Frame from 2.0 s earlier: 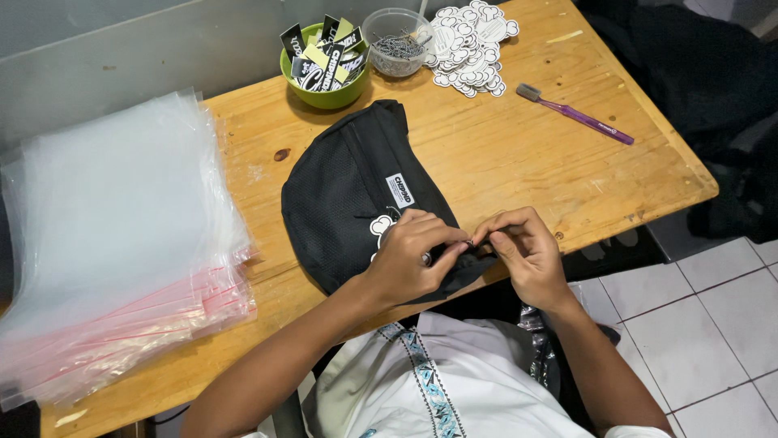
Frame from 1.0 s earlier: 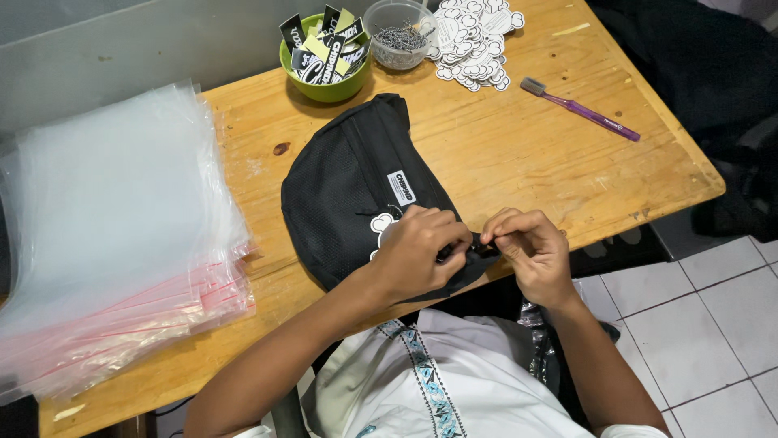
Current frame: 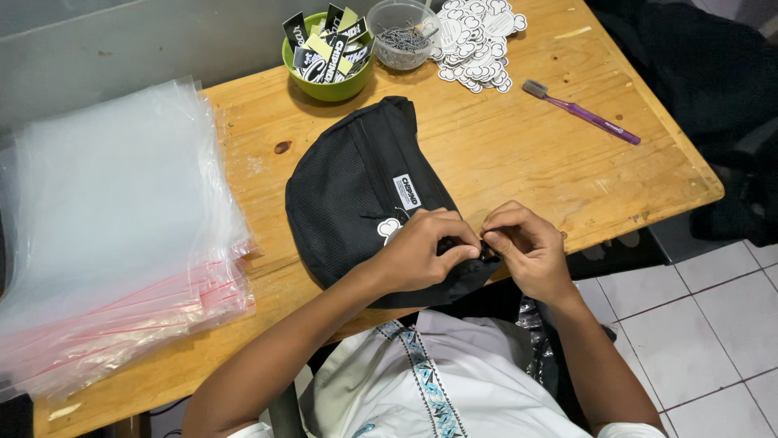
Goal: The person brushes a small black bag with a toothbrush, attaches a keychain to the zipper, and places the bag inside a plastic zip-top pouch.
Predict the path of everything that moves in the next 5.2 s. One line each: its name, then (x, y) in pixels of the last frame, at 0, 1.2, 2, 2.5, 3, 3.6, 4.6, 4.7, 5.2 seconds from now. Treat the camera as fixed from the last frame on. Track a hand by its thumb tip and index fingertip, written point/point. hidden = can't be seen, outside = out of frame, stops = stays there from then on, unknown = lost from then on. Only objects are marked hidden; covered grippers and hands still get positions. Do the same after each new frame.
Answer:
small black bag: (372, 201) (363, 199) (359, 200) stops
bear-shaped keychain tag: (399, 237) (397, 241) (392, 240) (407, 248) (408, 247) (420, 244) stops
left hand: (477, 251)/(479, 252) (474, 242)/(473, 243) (468, 230)/(473, 231) (414, 221)/(430, 210) (434, 242)/(423, 237) (439, 221)/(437, 227) (444, 227)/(450, 223) stops
right hand: (486, 231)/(485, 227) (484, 252)/(479, 250) (491, 240)/(489, 248) (443, 245)/(446, 224) (433, 262)/(435, 218) (461, 224)/(450, 220) (470, 216)/(469, 210) (461, 218)/(459, 210) (454, 229)/(450, 224)

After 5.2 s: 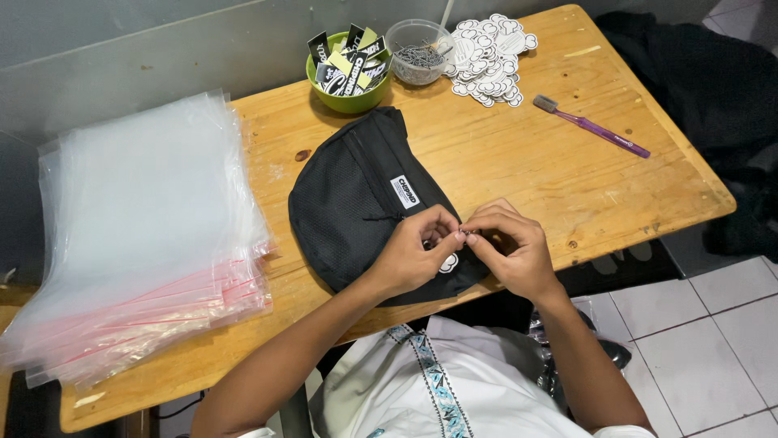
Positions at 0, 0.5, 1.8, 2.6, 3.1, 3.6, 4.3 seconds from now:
left hand: (461, 235)/(460, 235) (457, 239)/(457, 240) (449, 227)/(451, 230) (451, 226)/(454, 225) (453, 228)/(454, 225) (447, 224)/(449, 228) (451, 232)/(450, 229)
right hand: (465, 235)/(461, 230) (458, 231)/(455, 234) (469, 219)/(470, 226) (460, 218)/(464, 233) (459, 216)/(463, 239) (456, 223)/(461, 227) (458, 233)/(464, 232)

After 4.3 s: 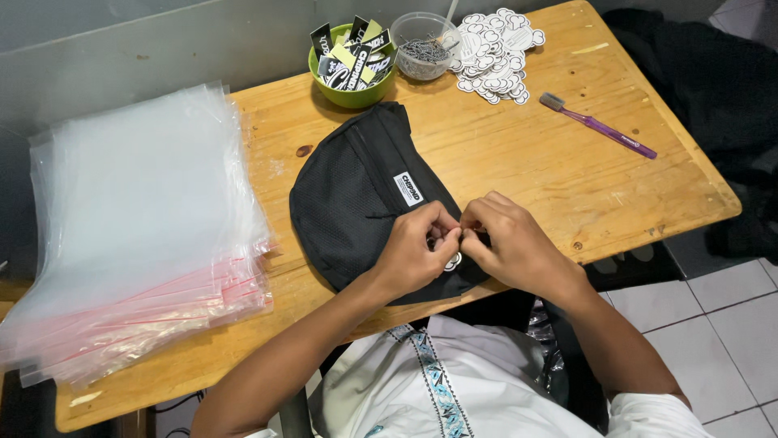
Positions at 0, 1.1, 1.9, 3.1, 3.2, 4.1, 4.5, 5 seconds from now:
small black bag: (376, 203) (376, 203) (376, 203) (543, 219) (601, 201) (643, 139) stops
bear-shaped keychain tag: (439, 247) (439, 247) (415, 247) (461, 193) (515, 161) (598, 90) stops
clear zip-top pouch: hidden hidden hidden hidden hidden hidden (123, 237) (98, 244)
left hand: (457, 231)/(456, 228) (447, 230)/(451, 232) (445, 277)/(444, 236) (439, 197)/(452, 174) (493, 153)/(513, 128) (523, 138)/(523, 114) (212, 255)/(214, 228) (196, 255)/(198, 247)
right hand: (464, 233)/(471, 232) (475, 229)/(477, 235) (438, 179)/(442, 173) (647, 236)/(657, 251) (713, 238)/(721, 258) (694, 200)/(717, 213) (368, 274)/(382, 251) (287, 287)/(280, 262)

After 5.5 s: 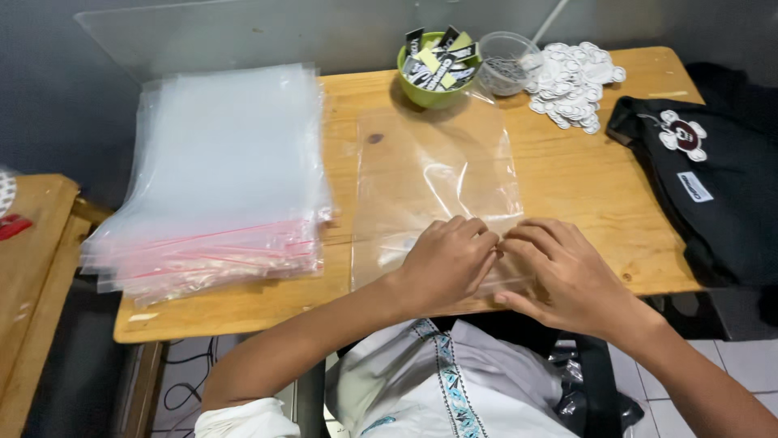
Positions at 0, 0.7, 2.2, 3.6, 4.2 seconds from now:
small black bag: (711, 185) (711, 185) (711, 185) (513, 234) (481, 220)
bear-shaped keychain tag: (682, 135) (682, 135) (682, 135) (451, 168) (453, 176)
clear zip-top pouch: (435, 201) (483, 191) (455, 207) stops
left hand: (493, 257)/(490, 245) (480, 294)/(473, 281) (614, 217)/(593, 208) (479, 186)/(461, 183) (476, 192)/(478, 204)
right hand: (498, 291)/(499, 245) (547, 262)/(550, 241) (753, 217)/(763, 212) (559, 203)/(561, 207) (471, 254)/(523, 142)

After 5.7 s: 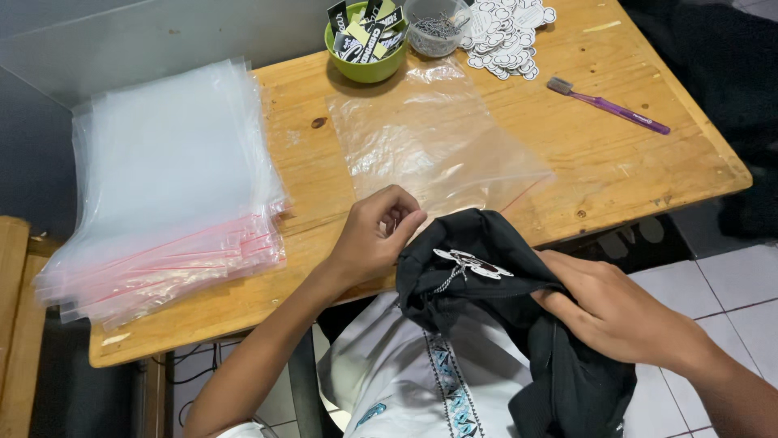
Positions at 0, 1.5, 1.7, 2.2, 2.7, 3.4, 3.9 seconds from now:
small black bag: (517, 304) (474, 256) (475, 249) (465, 239) (457, 232) (457, 223) (451, 218)
bear-shaped keychain tag: (472, 263) hidden hidden (414, 176) (412, 184) (413, 159) (409, 163)
clear zip-top pouch: (435, 152) (421, 162) (423, 152) (430, 149) (429, 149) stops
left hand: (423, 212)/(414, 222) (568, 224)/(558, 197) (550, 236)/(566, 179) (458, 242)/(458, 166) (426, 236)/(398, 178) (430, 252)/(398, 210) (447, 323)/(415, 228)
right hand: (538, 291)/(517, 282) (501, 221)/(506, 211) (517, 239)/(521, 230) (523, 206)/(559, 150) (516, 200)/(530, 202) (527, 189)/(531, 173) (520, 184)/(532, 179)

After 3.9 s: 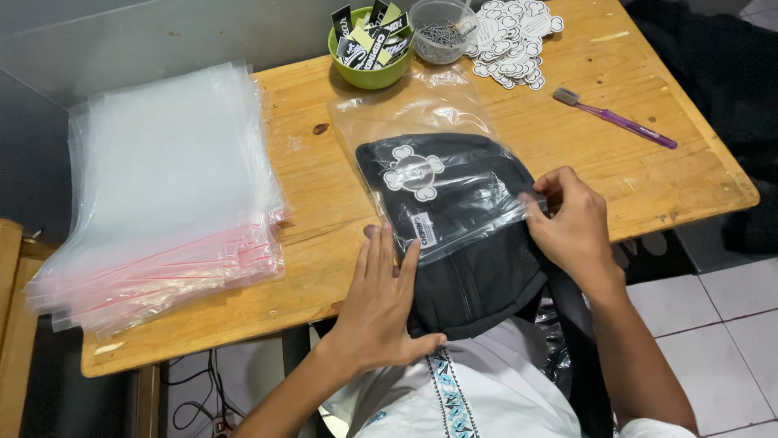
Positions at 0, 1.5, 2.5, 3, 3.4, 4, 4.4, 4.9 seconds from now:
small black bag: (456, 231) (438, 187) (425, 174) stops
bear-shaped keychain tag: (413, 173) (393, 130) (382, 125) stops
clear zip-top pouch: (432, 164) (435, 181) (427, 180) (427, 180) (427, 180) (427, 180) (427, 180) (429, 193)
black and white logo sticker: hidden hidden hidden hidden hidden hidden (382, 17) (512, 267)
left hand: (449, 338)/(418, 241) (410, 283)/(379, 256) (453, 246)/(445, 188) (449, 249)/(444, 192) (434, 191)/(438, 162) (380, 94)/(373, 79) (422, 189)/(423, 151) (419, 269)/(416, 277)
right hand: (526, 197)/(539, 192) (504, 259)/(500, 204) (451, 234)/(452, 180) (448, 241)/(448, 183) (463, 142)/(467, 134) (391, 33)/(372, 38) (411, 32)/outside (548, 287)/(556, 281)

